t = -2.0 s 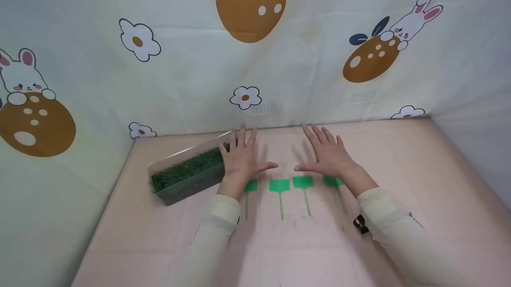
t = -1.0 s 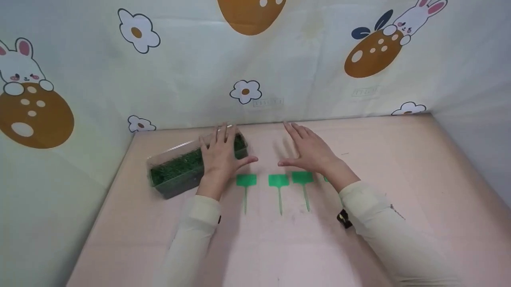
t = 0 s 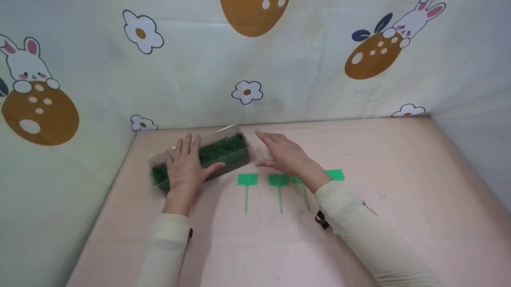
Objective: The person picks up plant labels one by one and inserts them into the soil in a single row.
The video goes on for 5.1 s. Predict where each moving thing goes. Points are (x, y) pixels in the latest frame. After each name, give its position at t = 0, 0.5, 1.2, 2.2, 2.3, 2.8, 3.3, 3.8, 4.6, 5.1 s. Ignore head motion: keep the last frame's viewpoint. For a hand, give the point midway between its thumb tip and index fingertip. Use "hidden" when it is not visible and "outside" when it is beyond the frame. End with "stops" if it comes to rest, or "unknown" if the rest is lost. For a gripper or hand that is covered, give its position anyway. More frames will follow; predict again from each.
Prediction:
clear planter box with green grass: (203, 159) (203, 159) (205, 159) (257, 152) (263, 150) (279, 149) stops
right hand: (253, 150) (248, 153) (249, 153) (299, 144) (307, 144) (324, 147) (325, 146) stops

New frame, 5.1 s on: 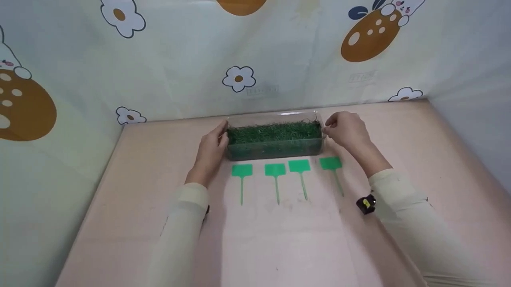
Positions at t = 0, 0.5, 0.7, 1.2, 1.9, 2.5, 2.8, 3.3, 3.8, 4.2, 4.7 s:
green T-shaped plant label: (242, 173) (242, 173) (242, 173) (242, 173) (242, 173) (242, 173) (242, 173) (242, 173) (230, 172) (229, 177) (227, 183)
right hand: (322, 130) (307, 125) (297, 131) (268, 153) (248, 170) (239, 181) (239, 184) (241, 188) (237, 184) (239, 184) (241, 185)

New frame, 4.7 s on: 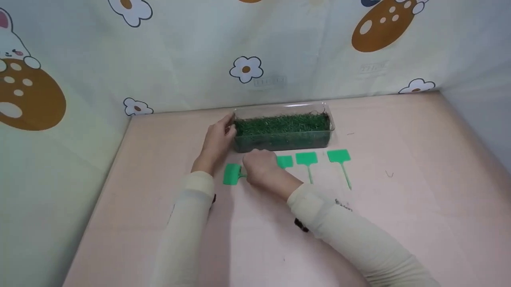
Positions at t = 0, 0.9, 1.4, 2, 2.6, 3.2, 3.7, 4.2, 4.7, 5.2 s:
green T-shaped plant label: (234, 175) (249, 144) (253, 119) (244, 102) (241, 109) (241, 117) (241, 116) (240, 119) (249, 114) (249, 114)
right hand: (248, 177) (257, 155) (258, 135) (244, 115) (241, 120) (243, 127) (242, 124) (240, 125) (248, 122) (247, 122)

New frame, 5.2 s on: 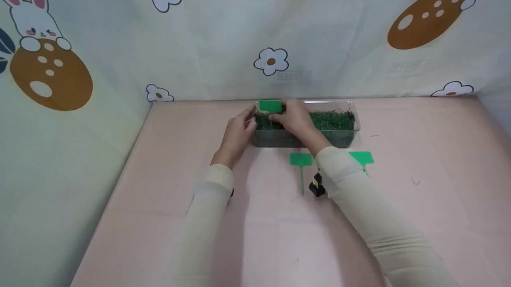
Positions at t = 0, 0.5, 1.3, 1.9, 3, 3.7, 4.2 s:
right hand: (268, 116) (277, 112) (290, 111) (296, 112) (298, 116) stops

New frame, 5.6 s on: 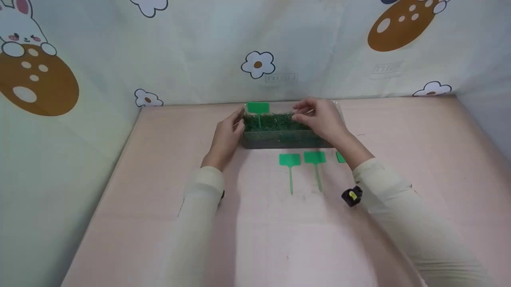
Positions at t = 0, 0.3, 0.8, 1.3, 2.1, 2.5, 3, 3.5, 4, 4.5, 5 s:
right hand: (289, 116) (290, 117) (290, 121) (293, 127) (294, 138) (294, 142) (293, 147) (292, 151) (293, 155) (292, 158) (291, 160)

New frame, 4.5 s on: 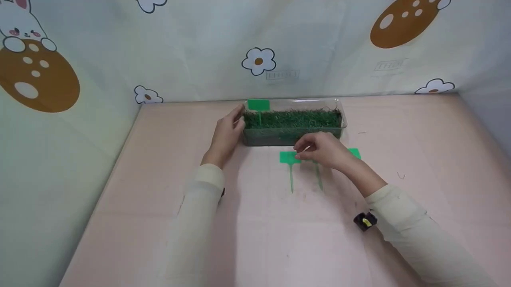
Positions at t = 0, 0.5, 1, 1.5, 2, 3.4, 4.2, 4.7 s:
green T-shaped plant label: (291, 160) (291, 160) (291, 160) (291, 160) (291, 160) (282, 161) (274, 168) (275, 165)
right hand: (293, 156) (291, 158) (290, 161) (289, 165) (287, 169) (290, 181) (294, 175) (290, 177)

